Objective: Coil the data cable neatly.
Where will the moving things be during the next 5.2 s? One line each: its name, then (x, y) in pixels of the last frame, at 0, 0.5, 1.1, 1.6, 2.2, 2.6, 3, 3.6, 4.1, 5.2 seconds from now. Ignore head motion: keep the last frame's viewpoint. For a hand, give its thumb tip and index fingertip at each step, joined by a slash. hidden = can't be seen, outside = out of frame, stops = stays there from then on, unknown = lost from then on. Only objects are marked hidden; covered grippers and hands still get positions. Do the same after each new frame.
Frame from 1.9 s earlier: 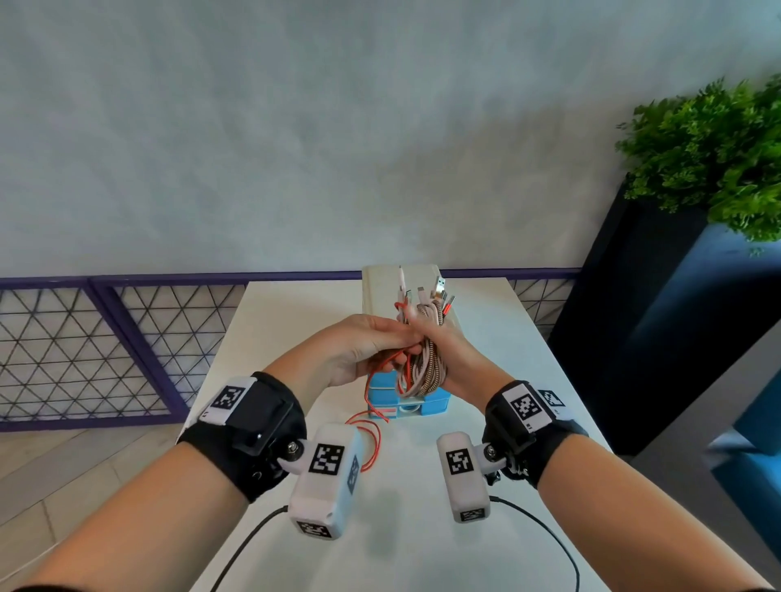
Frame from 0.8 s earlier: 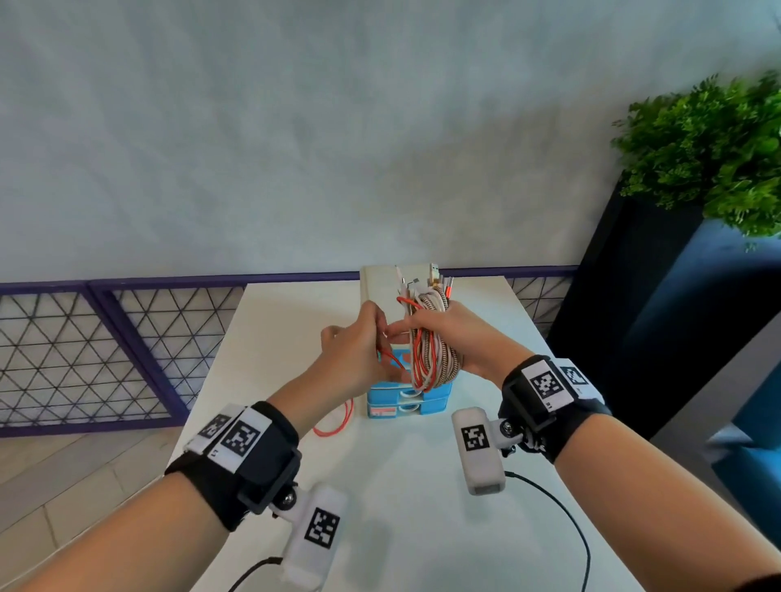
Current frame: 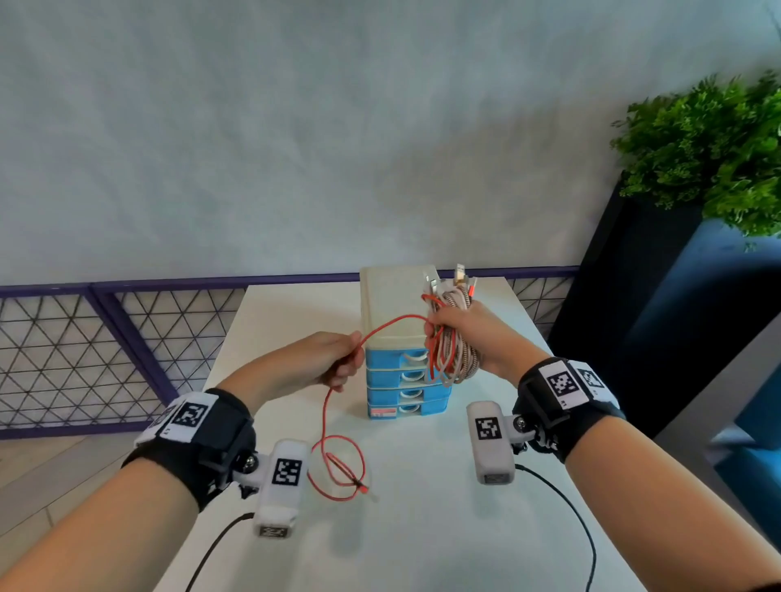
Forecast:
bundle of orange and white data cables: (451, 333) (434, 337) (459, 302) (431, 333) (453, 334) (436, 341) (437, 325) (439, 338) (433, 355) (417, 367)
left hand: (365, 332)/(363, 363) (420, 329)/(425, 346) (409, 386)/(406, 410) (414, 349)/(393, 328) (377, 327)/(377, 349) (415, 331)/(422, 344) (418, 340)/(415, 361) (397, 360)/(398, 358) (402, 350)/(391, 350) (413, 381)/(409, 389)
right hand: (427, 323)/(425, 331) (420, 288)/(411, 332) (438, 286)/(440, 292) (408, 323)/(404, 330) (426, 321)/(427, 330) (410, 296)/(413, 330) (417, 313)/(417, 315) (412, 327)/(412, 330) (405, 346)/(408, 350) (381, 353)/(394, 356)

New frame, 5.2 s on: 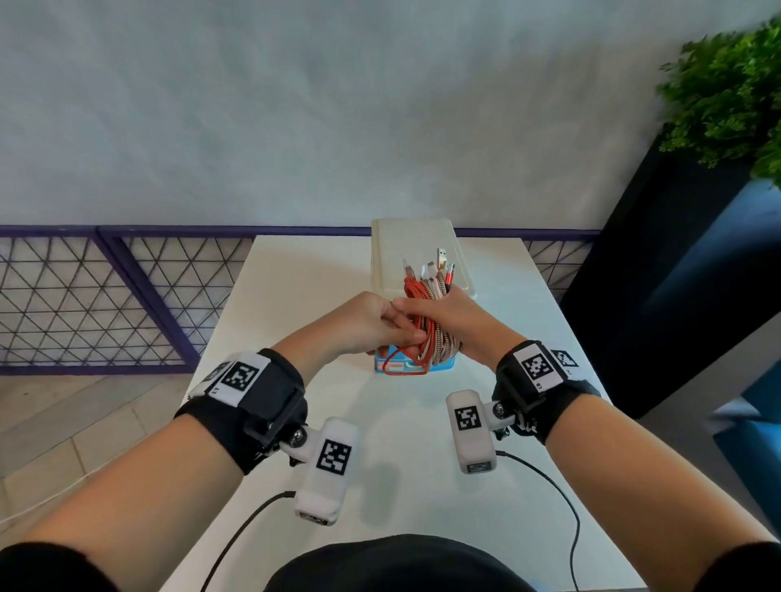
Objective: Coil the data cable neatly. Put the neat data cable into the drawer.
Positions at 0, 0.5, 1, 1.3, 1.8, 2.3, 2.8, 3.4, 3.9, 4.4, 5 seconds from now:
bundle of orange and white data cables: (430, 320) (451, 286) (459, 279) (448, 305) (439, 326) (438, 309) (430, 309) (426, 349) (403, 324) (422, 347) (422, 331)
left hand: (425, 334)/(421, 341) (407, 335)/(406, 337) (404, 366)/(397, 384) (404, 328)/(387, 326) (414, 312)/(398, 311) (406, 305)/(401, 314) (389, 299)/(395, 295) (401, 312)/(408, 303) (393, 319)/(391, 310) (432, 332)/(422, 314) (383, 292)/(402, 294)
right hand: (393, 304)/(406, 308) (439, 275)/(439, 270) (442, 266)/(440, 259) (429, 294)/(420, 297) (418, 324)/(414, 326) (411, 278)/(419, 292) (403, 304)/(399, 305) (392, 348)/(389, 358) (404, 350)/(424, 282) (438, 350)/(432, 332) (432, 352)/(427, 321)

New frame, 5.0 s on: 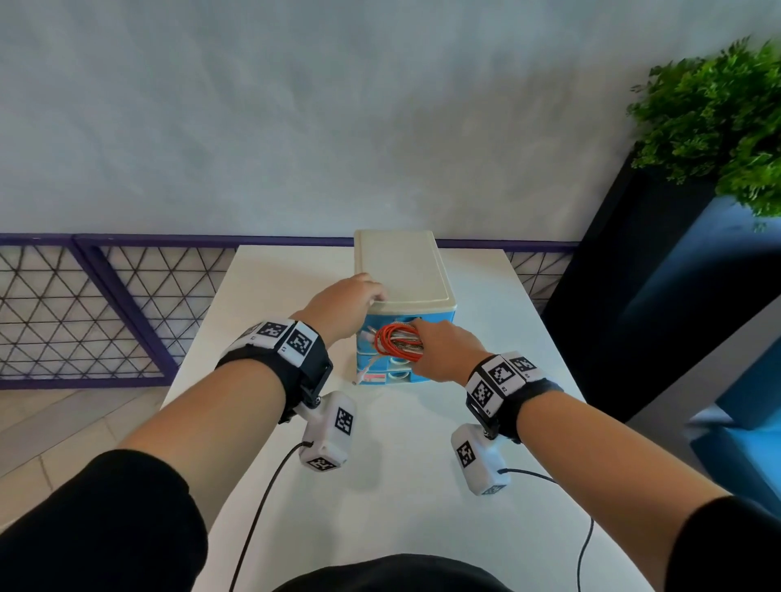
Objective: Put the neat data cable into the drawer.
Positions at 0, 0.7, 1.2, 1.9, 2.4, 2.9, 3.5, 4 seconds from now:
bundle of orange and white data cables: (403, 342) (422, 327) (419, 328) (414, 326) (393, 331) (402, 328) (388, 334) (397, 339)
blue plastic drawer with white handle: (408, 321) (398, 349) (402, 362) stops
left hand: (363, 303)/(382, 305) (378, 333)/(382, 306) (376, 367)/(380, 297) (384, 343)/(381, 299) (375, 328)/(384, 309) (381, 331)/(386, 323) (394, 358)/(389, 297) (399, 386)/(395, 306)
right hand: (413, 363)/(408, 332) (439, 357)/(429, 347) (440, 349)/(439, 333) (435, 352)/(444, 339) (399, 336)/(409, 321) (385, 346)/(423, 326) (397, 359)/(407, 350) (402, 344)/(409, 344)

